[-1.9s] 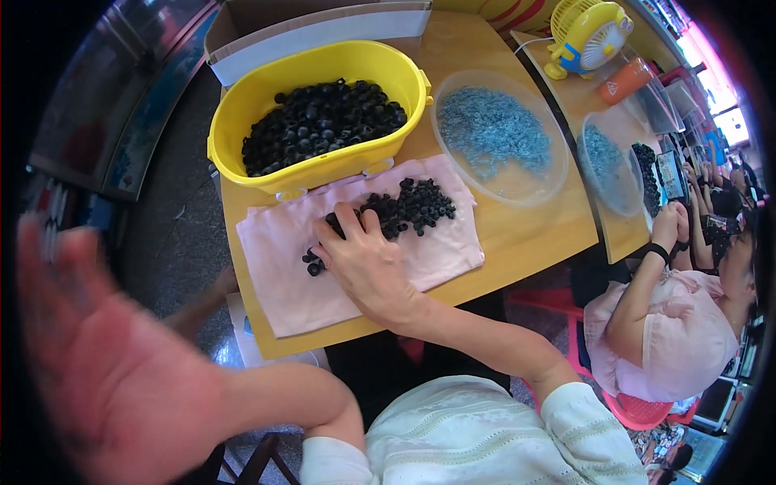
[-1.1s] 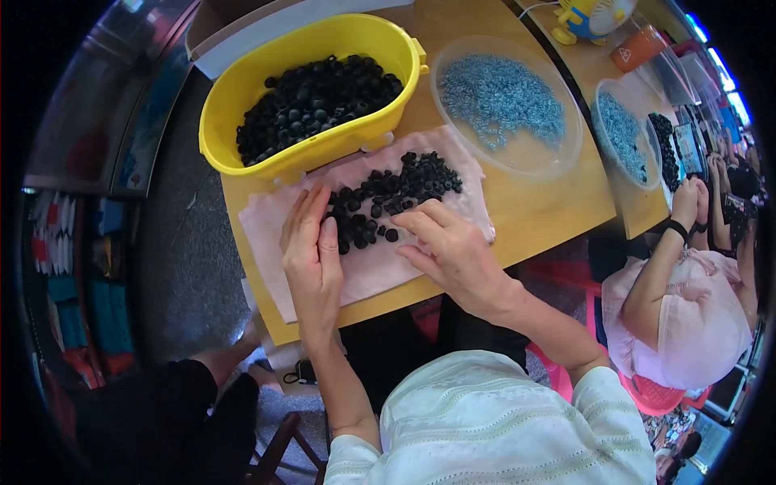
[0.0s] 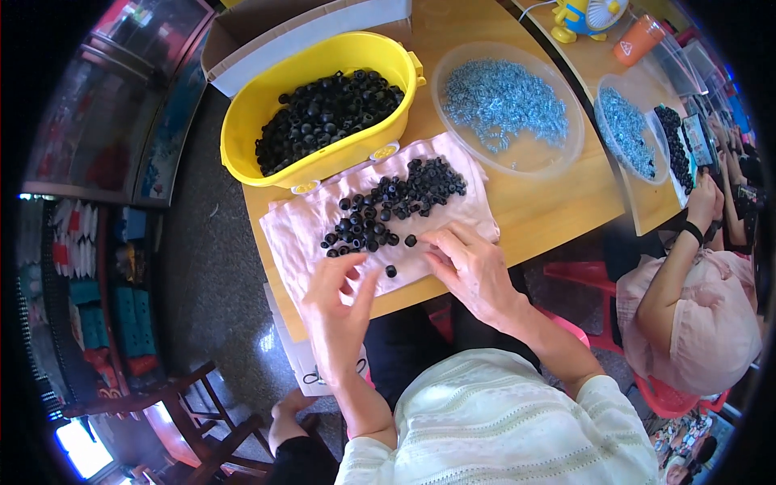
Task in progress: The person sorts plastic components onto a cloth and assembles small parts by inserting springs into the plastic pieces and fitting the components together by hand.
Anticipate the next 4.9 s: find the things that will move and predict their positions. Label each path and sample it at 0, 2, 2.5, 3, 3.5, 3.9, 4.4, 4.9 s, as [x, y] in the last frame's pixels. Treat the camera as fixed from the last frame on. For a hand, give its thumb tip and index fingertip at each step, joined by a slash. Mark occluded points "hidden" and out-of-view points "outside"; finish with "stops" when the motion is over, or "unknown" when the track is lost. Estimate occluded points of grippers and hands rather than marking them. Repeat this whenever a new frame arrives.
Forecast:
black round plastic shell: hidden hidden hidden hidden [462, 241] [468, 266] [476, 298] [458, 293]
small metal spring: hidden hidden hidden hidden hidden [510, 214] [484, 297] hidden
right hand: [431, 257]/[432, 246] [677, 194]/[677, 194] [677, 193]/[678, 188] [576, 146]/[567, 128] [514, 170]/[511, 164] [516, 219]/[512, 207] [489, 310]/[492, 293] [472, 330]/[462, 315]

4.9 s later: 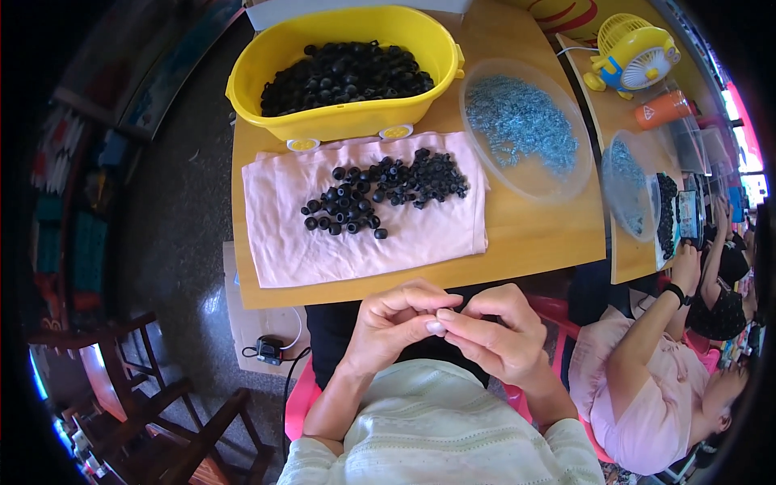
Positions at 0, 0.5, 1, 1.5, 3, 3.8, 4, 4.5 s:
black round plastic shell: [439, 293] [421, 286] [419, 282] [420, 281] [433, 290] [448, 210] hidden hidden
small black plastic plunger: hidden hidden [427, 220] [434, 276] hidden hidden hidden hidden
left hand: [441, 325]/[451, 298] [419, 296]/[428, 276] [417, 292]/[426, 267] [418, 296]/[415, 272] [420, 296]/[426, 288] [440, 207]/[438, 200] outside [363, 68]/[362, 56]
right hand: [445, 334]/[443, 316] [436, 227]/[432, 212] [441, 228]/[437, 215] [445, 281]/[443, 264] [444, 299]/[439, 276] [455, 261]/[466, 216] [461, 245]/[471, 197] [465, 270]/[459, 249]

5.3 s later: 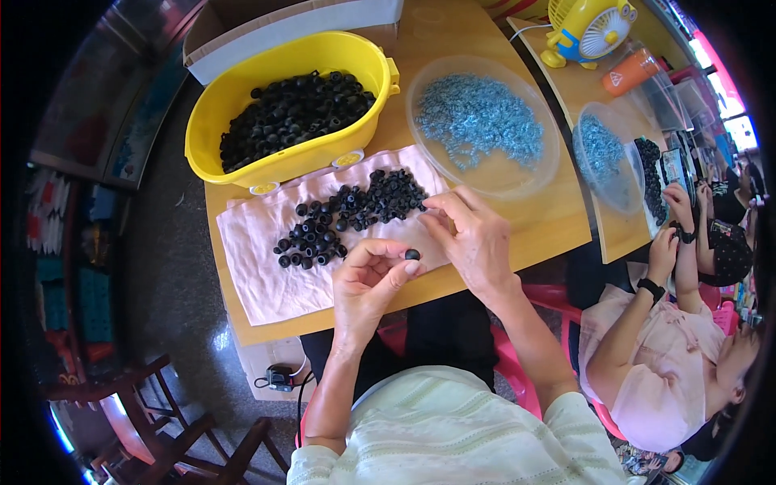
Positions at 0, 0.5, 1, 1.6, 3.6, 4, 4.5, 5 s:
black round plastic shell: [412, 255] [404, 255] [400, 257] [402, 260] [398, 258] [395, 258] [384, 263] [422, 301]
small black plastic plunger: [422, 207] [427, 232] stops
small metal spring: hidden hidden hidden hidden hidden hidden [496, 167] [441, 299]
left hand: [409, 266]/[401, 250] [402, 266]/[396, 250] [399, 267]/[395, 249] [403, 267]/[395, 253] [397, 264]/[391, 251] [395, 265]/[390, 253] [385, 273]/[380, 256] [416, 309]/[414, 289]
right hand: [432, 217]/[435, 206] [439, 244]/[437, 230] [437, 238]/[438, 230] [468, 171]/[476, 163] [506, 186]/[506, 177] [511, 173]/[509, 167] [498, 172]/[496, 169] [453, 306]/[444, 290]

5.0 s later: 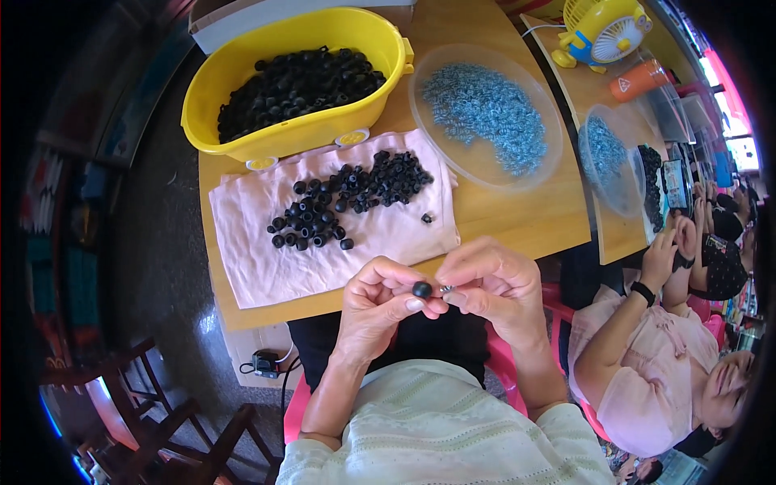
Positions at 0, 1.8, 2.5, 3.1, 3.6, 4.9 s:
black round plastic shell: [422, 290] [415, 286] [410, 287] [427, 307] [434, 299] hidden
small black plastic plunger: [427, 218] [427, 218] [432, 240] [440, 307] hidden hidden
left hand: [416, 298]/[414, 277] [414, 296]/[414, 275] [412, 294]/[407, 274] [421, 322]/[417, 299] [423, 306]/[417, 293] outside
right hand: [457, 297]/[449, 279] [443, 291]/[433, 270] [444, 247]/[439, 233] [444, 312]/[446, 297] [445, 311]/[451, 287] [723, 284]/[704, 294]

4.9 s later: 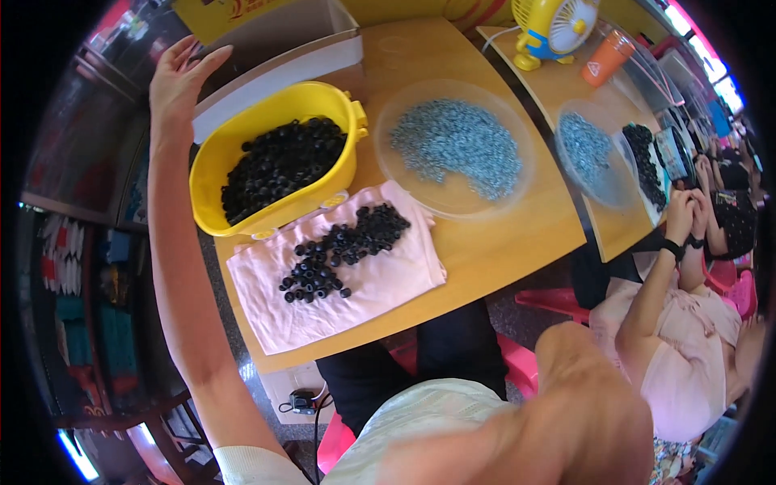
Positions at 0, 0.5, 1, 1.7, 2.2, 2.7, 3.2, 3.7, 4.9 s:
black round plastic shell: hidden hidden hidden [427, 286] [436, 289] [409, 296] [393, 326] [399, 318] [402, 325]
small metal spring: hidden hidden hidden hidden [433, 180] [438, 269] [416, 329] [408, 321] hidden
left hand: [223, 48]/[205, 41] [306, 249]/[304, 236] [339, 266]/[331, 254] [426, 296]/[423, 281] [435, 298]/[435, 282] [400, 304]/[406, 284] [388, 340]/[384, 309] [394, 328]/[389, 304] [398, 336]/[394, 316]
right hand: [703, 263]/[680, 280] [695, 323]/[678, 350] [518, 348]/[499, 352] [433, 186]/[428, 176] [439, 187]/[441, 179] [448, 269]/[446, 257] [425, 332]/[425, 321] [419, 327]/[419, 316] [380, 258]/[382, 254]

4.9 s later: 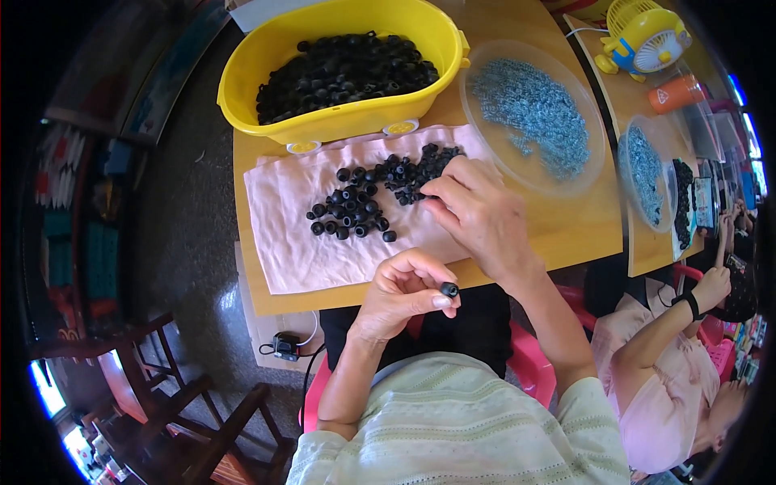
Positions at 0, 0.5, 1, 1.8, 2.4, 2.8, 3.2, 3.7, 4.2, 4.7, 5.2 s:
black round plastic shell: [449, 290] [446, 278] [456, 275] [459, 281] [467, 283] [504, 273] hidden hidden hidden hidden hidden
small black plastic plunger: [421, 196] [462, 227] [467, 260] [473, 278] hidden hidden hidden hidden hidden hidden hidden
black round plastic shell: [389, 236] [389, 236] [389, 236] [389, 236] [389, 236] [389, 236] [389, 236] [389, 236] [382, 237] [444, 241] [439, 241]
left hand: [442, 301]/[441, 277] [442, 290]/[444, 270] [451, 285]/[450, 263] [454, 296]/[450, 269] [454, 292]/[454, 275] [490, 280]/[489, 260] outside [392, 184]/[389, 168] [379, 248]/[379, 234] [439, 252]/[442, 235] [437, 252]/[435, 235]
right hand: [435, 206]/[439, 201] [464, 238]/[466, 228] [478, 269]/[474, 259] [483, 285]/[482, 272] [476, 290]/[482, 268] [500, 283]/[514, 272] [504, 241]/[525, 187] [477, 244]/[478, 228] [518, 204]/[517, 193] [512, 143]/[518, 136] [535, 144]/[534, 145]

